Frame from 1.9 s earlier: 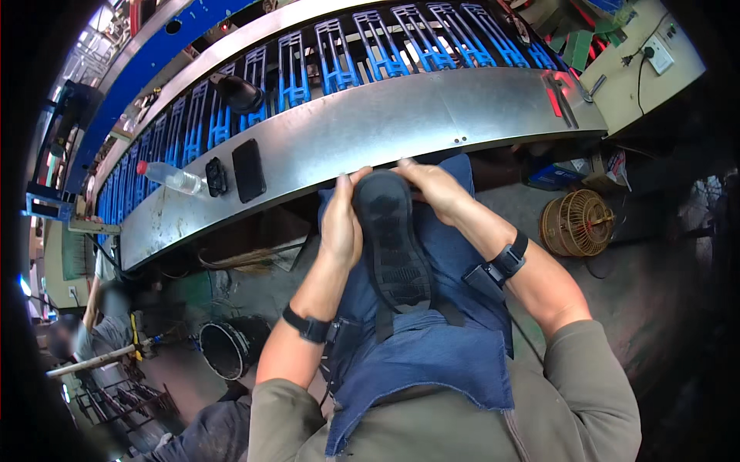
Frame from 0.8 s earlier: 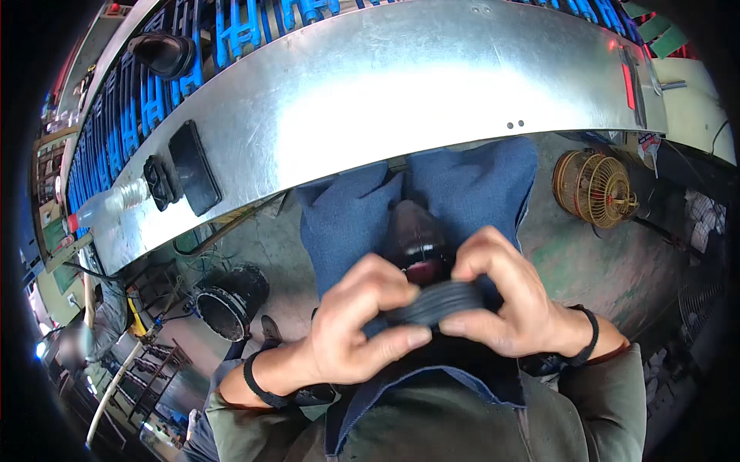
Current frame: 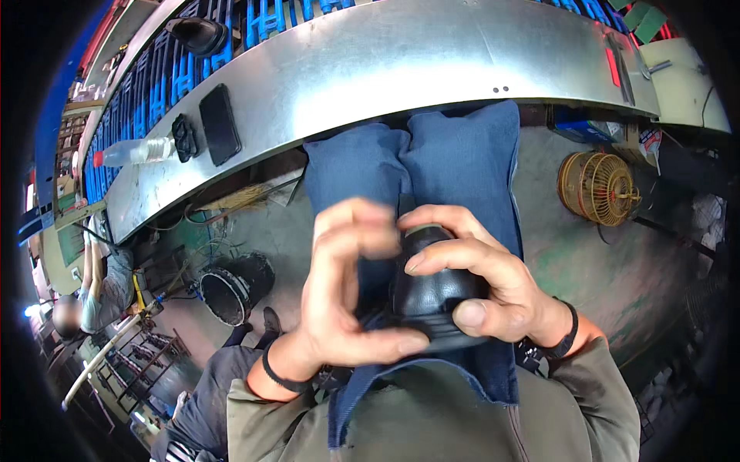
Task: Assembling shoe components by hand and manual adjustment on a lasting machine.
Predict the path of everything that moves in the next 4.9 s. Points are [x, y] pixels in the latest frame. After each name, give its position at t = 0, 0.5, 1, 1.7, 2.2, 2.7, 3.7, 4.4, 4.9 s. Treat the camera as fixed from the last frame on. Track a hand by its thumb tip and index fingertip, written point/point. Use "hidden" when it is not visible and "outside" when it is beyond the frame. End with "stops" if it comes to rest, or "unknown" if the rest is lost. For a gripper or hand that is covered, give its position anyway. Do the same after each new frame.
black shoe with sole on green last: [435, 289] [393, 350] [403, 269] [404, 206] [411, 198] [400, 215] [482, 173] [247, 30] [237, 19]
left hand: [418, 330]/[408, 245] [232, 345]/[200, 194] [394, 270]/[342, 202] [393, 174]/[366, 132] [402, 164]/[374, 124] [402, 208]/[344, 162] [455, 225]/[439, 157] [253, 22]/[224, 29] outside
right hand: [451, 313]/[410, 259] [596, 231]/[483, 86] [394, 271]/[391, 151] [399, 169]/[403, 114] [408, 155]/[400, 119] [414, 203]/[424, 152] [548, 125]/[501, 128] outside outside

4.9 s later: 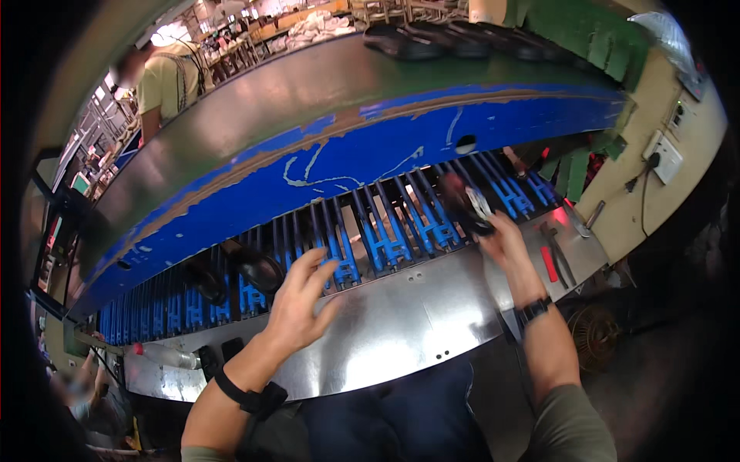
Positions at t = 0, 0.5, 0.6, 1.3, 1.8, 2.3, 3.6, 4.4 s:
black shoe upper on green last: [468, 204] [438, 294] [432, 292] [437, 285] outside [450, 451] outside outside
black rubber sole: [399, 44] [399, 44] [424, 39] [356, 376] [338, 451] outside outside outside
left hand: [334, 299]/[331, 263] [489, 79]/[488, 45] [482, 58]/[473, 28] outside [290, 445]/[276, 439] [261, 453]/[296, 435] outside outside
right hand: [490, 215]/[486, 209] [465, 325]/[478, 301] [464, 324]/[475, 301] [466, 316]/[478, 290] [443, 428]/[443, 410] [471, 450]/[441, 445] outside outside

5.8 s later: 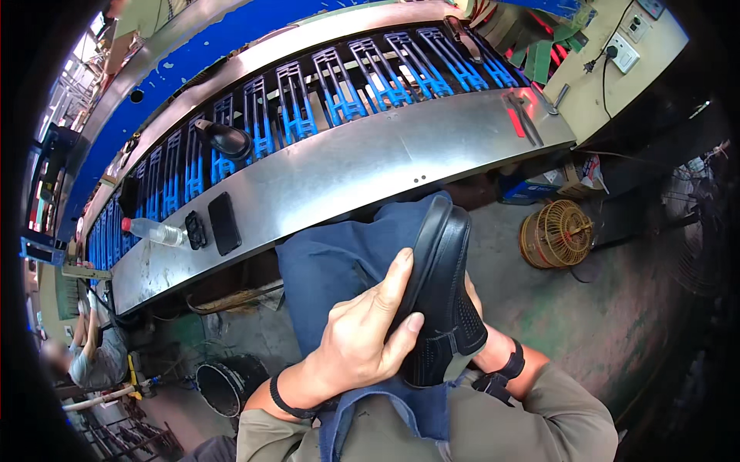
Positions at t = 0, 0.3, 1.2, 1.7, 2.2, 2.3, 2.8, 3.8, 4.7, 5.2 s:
black shoe upper on green last: [445, 300] [347, 267] [340, 342] [337, 343] [348, 293] [357, 248] [370, 261] [363, 227] [376, 294] [371, 320]
black rubber sole: [421, 260] [351, 201] [320, 288] [327, 293] [356, 366] [377, 300] [390, 309] [362, 236] [375, 334] [366, 284]
left hand: [418, 318]/[403, 248] [356, 262]/[327, 226] [319, 309]/[271, 245] [295, 277]/[301, 253] [316, 245]/[338, 252] [302, 264]/[322, 255] [381, 374]/[384, 368] [356, 243]/[350, 229] [350, 330]/[372, 254] [379, 322]/[332, 267]
right hand: [462, 261]/[408, 260] [384, 272]/[376, 251] [349, 321]/[313, 261] [374, 344]/[355, 301] [367, 322]/[328, 302] [352, 247]/[348, 220] [430, 348]/[425, 340] [368, 240]/[369, 214] [410, 297]/[369, 285] [376, 324]/[366, 237]

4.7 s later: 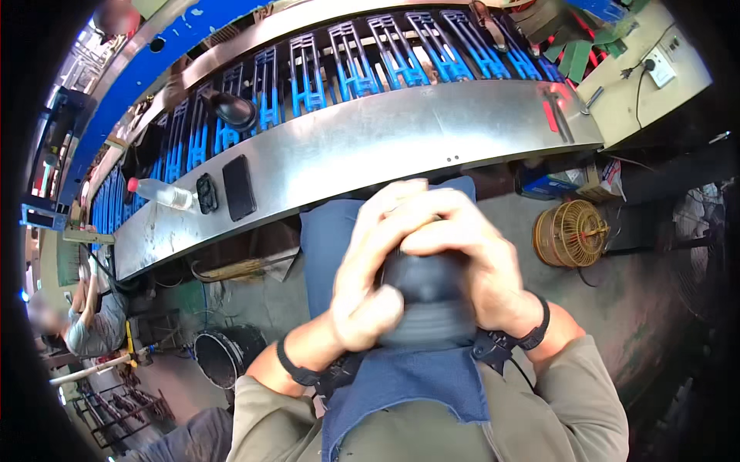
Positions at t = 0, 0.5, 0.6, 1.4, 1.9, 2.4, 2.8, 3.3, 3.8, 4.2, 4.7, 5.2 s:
black shoe upper on green last: [425, 280] [406, 313] [414, 302] [417, 218] [379, 252] [468, 269] [430, 153] [260, 118] [235, 97] stops
black rubber sole: [425, 327] [404, 263] [412, 248] [410, 185] [375, 207] [468, 246] [440, 195] hidden hidden hidden hidden hidden
black shoe upper on green last: [490, 29] [490, 29] [490, 29] [490, 29] [490, 29] [490, 29] [490, 29] [495, 32] [497, 33] [529, 92] [593, 452] [403, 340]
black rubber sole: hidden hidden hidden hidden hidden hidden hidden hidden outside outside [322, 276] [326, 292]
left hand: [398, 320]/[426, 233] [413, 307]/[365, 240] [414, 290]/[378, 232] [413, 205]/[393, 176] [357, 235]/[350, 218] [414, 302]/[424, 245] [412, 182]/[400, 155] [261, 110]/[243, 103] outside outside [392, 328]/[383, 324] [274, 238]/[289, 218]
right hand: [473, 290]/[424, 270] [410, 309]/[412, 211] [418, 288]/[418, 206] [419, 202]/[412, 180] [392, 253]/[400, 210] [509, 244]/[487, 238] [496, 141]/[472, 142] [484, 44]/[499, 32] [519, 93]/[511, 101] [476, 177]/[499, 153] [492, 191]/[493, 171] [492, 256]/[445, 263]

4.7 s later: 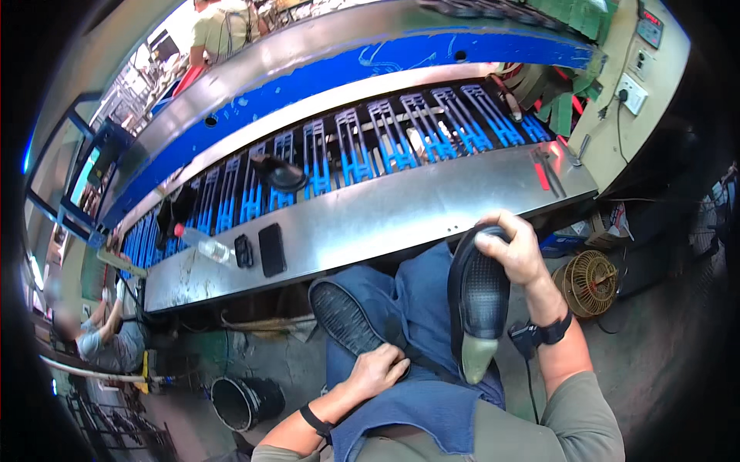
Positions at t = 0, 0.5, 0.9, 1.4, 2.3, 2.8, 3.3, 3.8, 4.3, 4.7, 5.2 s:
black shoe upper on green last: [479, 300] [454, 328] [457, 320] [421, 365] [420, 346] [424, 348] [448, 327] [463, 313] [473, 319] [473, 321] [448, 328]
black rubber sole: [350, 321] [353, 331] [335, 345] [382, 334] [393, 339] [396, 342] [417, 317] [434, 295] [455, 309] [453, 301] [423, 296]
left hand: [407, 366]/[400, 363] [314, 285]/[326, 272] [275, 302]/[326, 293] [356, 319]/[403, 308] [374, 325]/[413, 311] [408, 374]/[397, 313] [441, 362]/[399, 293] [426, 329]/[426, 273] [445, 347]/[450, 281] [449, 348]/[446, 281] [419, 316]/[423, 284]
right hand: [477, 242]/[479, 229] [492, 302]/[454, 312] [492, 293]/[447, 312] [454, 352]/[418, 356] [458, 343]/[420, 347] [450, 352]/[426, 352] [476, 317]/[431, 330] [488, 301]/[438, 308] [492, 304]/[449, 306] [494, 298]/[454, 297] [480, 310]/[435, 312]

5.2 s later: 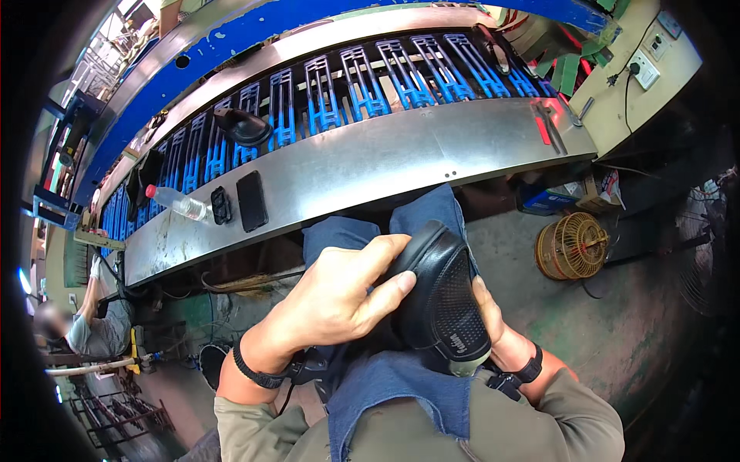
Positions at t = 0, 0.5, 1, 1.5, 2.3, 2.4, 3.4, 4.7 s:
black shoe upper on green last: [445, 303] [456, 309] [468, 297] [348, 268] [358, 324] [360, 324] [363, 323] [388, 246]
black rubber sole: [410, 256] [427, 263] [443, 255] [354, 204] [351, 264] [351, 268] [356, 266] [400, 295]
left hand: [407, 283]/[411, 244] [427, 302]/[425, 241] [427, 311]/[434, 239] [339, 259]/[342, 231] [345, 298]/[311, 227] [351, 293]/[310, 227] [326, 251]/[341, 233] [397, 355]/[402, 348]
right hand: [476, 273]/[423, 273] [476, 272]/[427, 269] [479, 259]/[440, 257] [376, 293]/[384, 248] [370, 308]/[350, 243] [378, 307]/[354, 246] [375, 303]/[370, 250] [432, 341]/[432, 332]

